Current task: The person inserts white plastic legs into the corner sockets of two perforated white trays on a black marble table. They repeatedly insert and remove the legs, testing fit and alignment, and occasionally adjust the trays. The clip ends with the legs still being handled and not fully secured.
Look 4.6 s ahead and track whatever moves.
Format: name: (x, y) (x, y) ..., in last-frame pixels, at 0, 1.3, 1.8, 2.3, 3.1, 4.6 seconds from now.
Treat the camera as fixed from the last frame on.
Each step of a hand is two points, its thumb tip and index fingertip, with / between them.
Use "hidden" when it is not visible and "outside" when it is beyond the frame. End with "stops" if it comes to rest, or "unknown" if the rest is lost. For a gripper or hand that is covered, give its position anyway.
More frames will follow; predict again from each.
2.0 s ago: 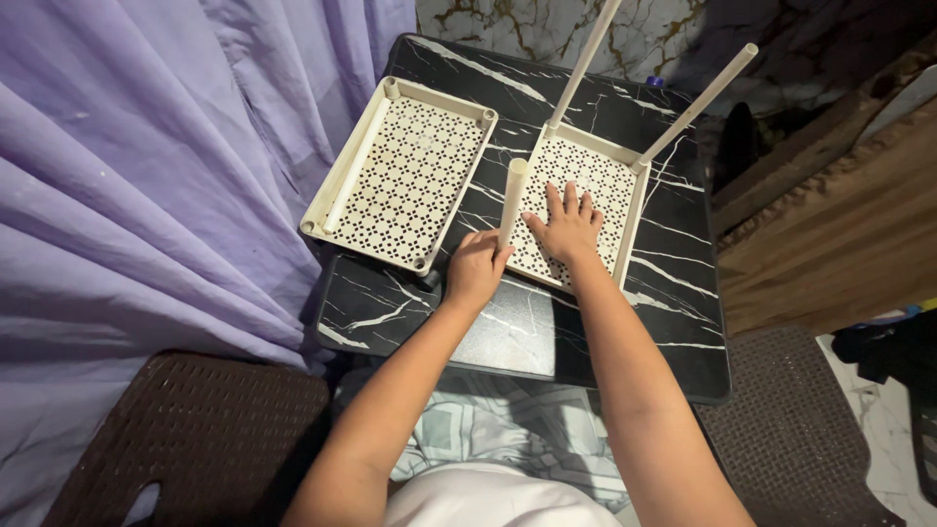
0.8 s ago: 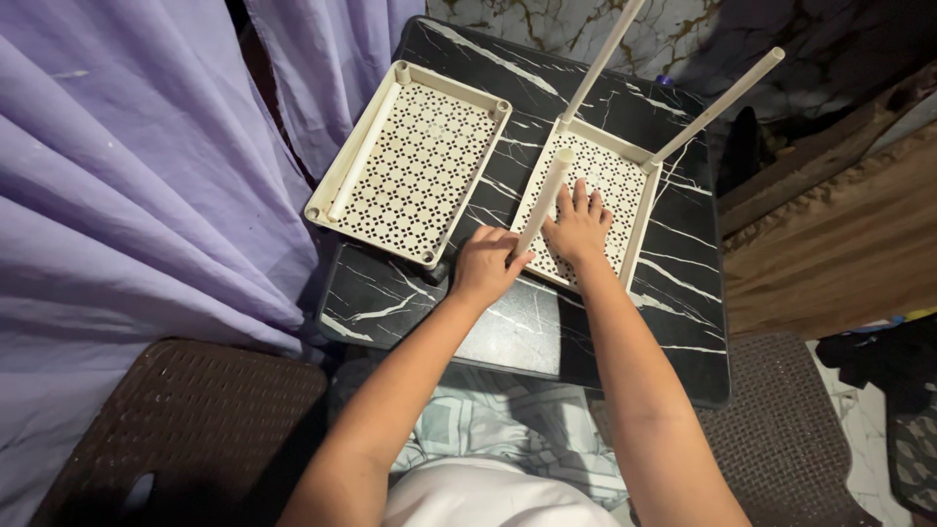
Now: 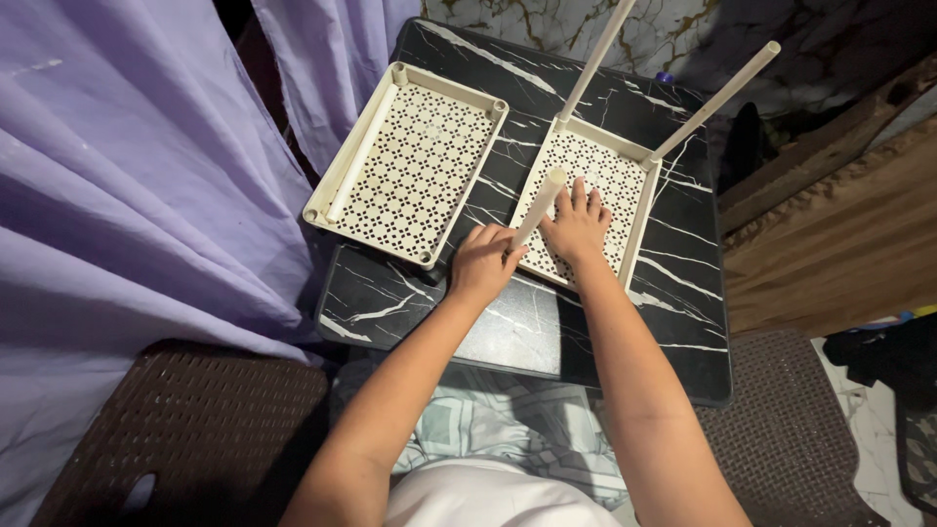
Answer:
white perforated tray: (589, 206) (586, 204) (588, 212) (592, 214) (589, 202) (571, 197)
white plastic leg: (536, 211) (551, 204) (545, 196) (534, 208) (542, 205) (632, 174)
white plastic leg: (597, 56) (597, 56) (597, 56) (597, 56) (565, 46) (589, 87)
left hand: (525, 249)/(516, 238) (527, 250)/(515, 241) (520, 251)/(512, 242) (523, 251)/(507, 237) (535, 272)/(520, 243) (531, 263)/(524, 235)
right hand: (539, 214)/(561, 185) (531, 213)/(559, 180) (584, 169)/(558, 155) (571, 153)/(536, 176) (570, 139)/(548, 171) (680, 122)/(650, 170)

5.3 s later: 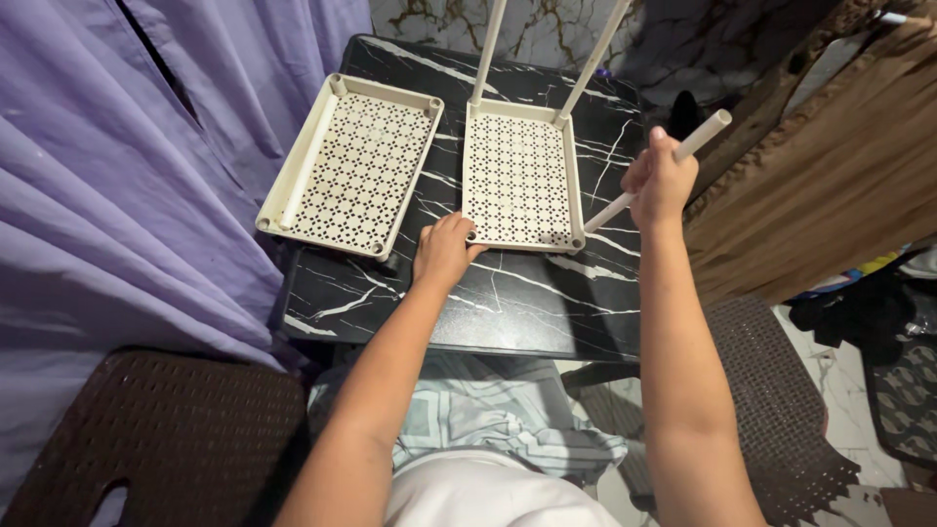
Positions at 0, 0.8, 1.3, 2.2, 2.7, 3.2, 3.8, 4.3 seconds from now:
white plastic leg: (654, 171) (625, 183) (624, 187) (611, 177) (608, 166) (628, 185) stops
right hand: (661, 129)/(657, 164) (618, 149)/(621, 179) (618, 154)/(615, 181) (598, 146)/(600, 166) (598, 135)/(599, 153) (620, 159)/(624, 184) (613, 167)/(617, 184) (617, 161)/(625, 180)

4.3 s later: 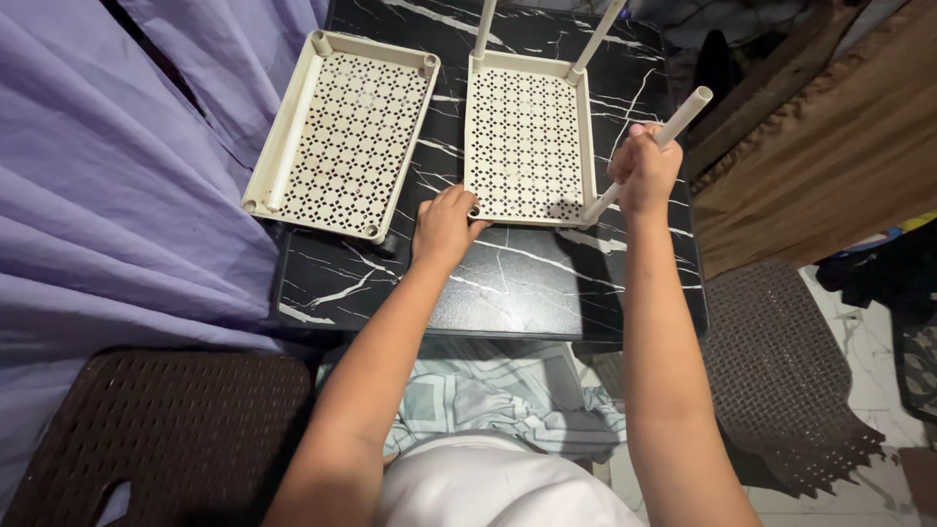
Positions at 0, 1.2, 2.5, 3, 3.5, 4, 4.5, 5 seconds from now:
white perforated tray: (529, 142) (543, 159) (542, 154) (546, 140) (538, 157) stops
white plastic leg: (649, 154) (703, 131) (667, 34) (667, 7) (673, 33) stops
white plastic leg: (485, 26) (461, 34) (460, 143) (485, 135) (690, 110) (736, 160) (722, 152) (705, 148)
left hand: (487, 224)/(474, 204) (471, 222)/(474, 209) (468, 201)/(454, 170) (474, 202)/(458, 189) (485, 208)/(459, 173) (485, 207)/(465, 176) (483, 207)/(468, 195) (485, 207)/(469, 196)
right hand: (637, 127)/(645, 150) (514, 220)/(515, 199) (456, 158)/(459, 151) (459, 119)/(459, 159) (645, 71)/(634, 118) (715, 138)/(701, 172) (704, 135)/(688, 164) (682, 132)/(668, 161)

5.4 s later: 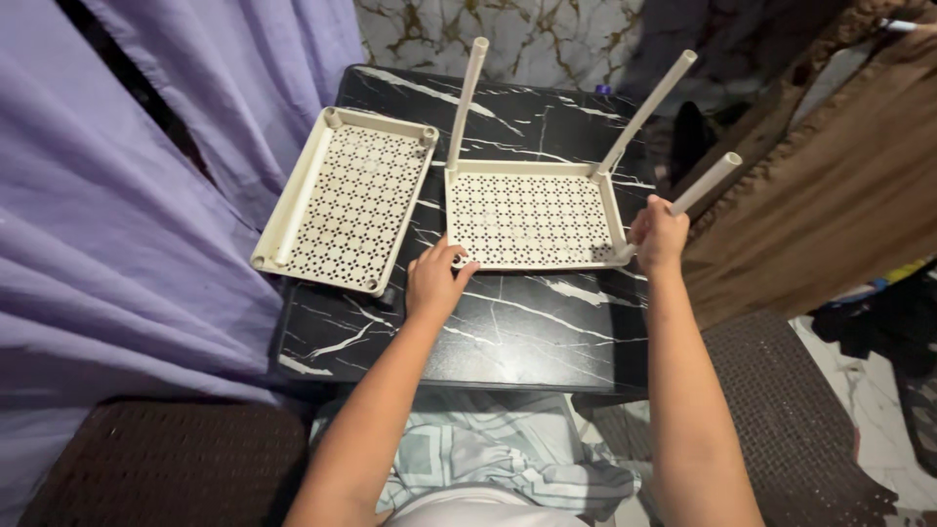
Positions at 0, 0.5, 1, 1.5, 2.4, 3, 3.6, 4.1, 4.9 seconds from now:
white plastic leg: (303, 196) (303, 196) (303, 196) (297, 190) (406, 147) (510, 200) (478, 223) (480, 203) (481, 208)
right hand: (654, 196)/(653, 220) (659, 204)/(649, 224) (482, 197)/(504, 179) (277, 258)/(269, 232) (399, 210)/(409, 168) (473, 220)/(480, 198) (454, 202)/(461, 227) (456, 200)/(455, 213) (455, 217)/(454, 239)

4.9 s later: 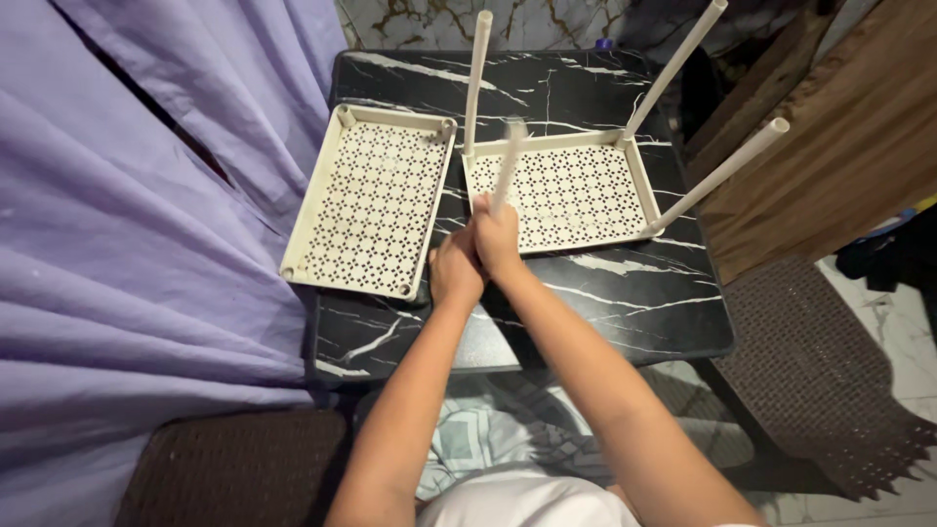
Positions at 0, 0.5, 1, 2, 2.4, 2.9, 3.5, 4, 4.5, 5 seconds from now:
white perforated tray: (562, 193) (565, 199) (563, 201) (559, 198) (557, 200) (557, 201) (561, 204) (569, 221) (570, 209) (574, 211)
white plastic leg: (719, 174) (719, 174) (719, 174) (717, 198) (710, 196) (713, 198) (801, 233) stops
white plastic leg: (501, 187) (500, 203) (496, 196) (496, 189) (497, 193) (497, 198) (498, 204) (502, 231) (522, 230) (535, 238)
left hand: (487, 253)/(478, 244) (488, 255)/(480, 236) (500, 252)/(483, 236) (487, 244)/(474, 225) (487, 245)/(473, 225) (486, 247)/(473, 226) (489, 245)/(476, 229) (487, 250)/(477, 241) (493, 254)/(482, 248) (498, 259)/(485, 249)
right hand: (476, 198)/(477, 221) (472, 209)/(475, 228) (730, 124)/(776, 106) (764, 123)/(752, 159) (762, 114)/(739, 149) (767, 114)/(740, 144) (623, 149)/(681, 116) (466, 156)/(463, 150) (501, 144)/(500, 175) (496, 150)/(496, 187)

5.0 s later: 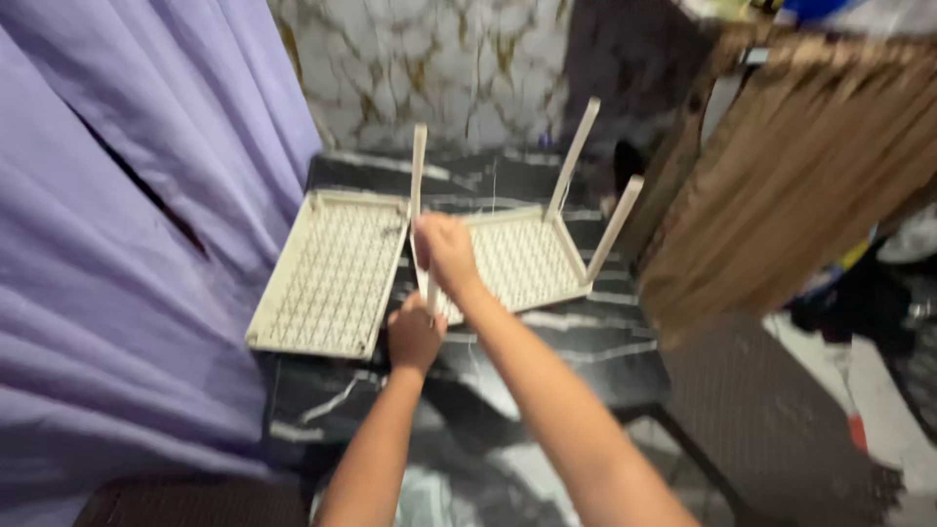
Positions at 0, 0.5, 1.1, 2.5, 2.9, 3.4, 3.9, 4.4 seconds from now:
white plastic leg: (574, 158) (574, 158) (574, 158) (554, 301) (542, 312) (542, 312) (549, 283) (545, 284)
white plastic leg: (612, 230) (612, 230) (610, 246) (423, 271) (429, 270) (424, 269) stops
white plastic leg: (432, 274) (428, 259) (423, 251) (463, 167) (430, 181) stops
left hand: (443, 313)/(430, 305) (435, 305)/(427, 296) (435, 296)/(420, 283) (442, 311)/(435, 300) (449, 311)/(443, 299) (445, 310)/(438, 297) (439, 305)/(432, 294) (438, 306)/(430, 295)
right hand: (419, 213)/(423, 244) (466, 258)/(478, 222) (625, 227)/(618, 206) (421, 273)/(435, 247) (521, 261)/(526, 236) (547, 226)/(549, 220) (547, 251)/(549, 254) (544, 241)/(545, 269)

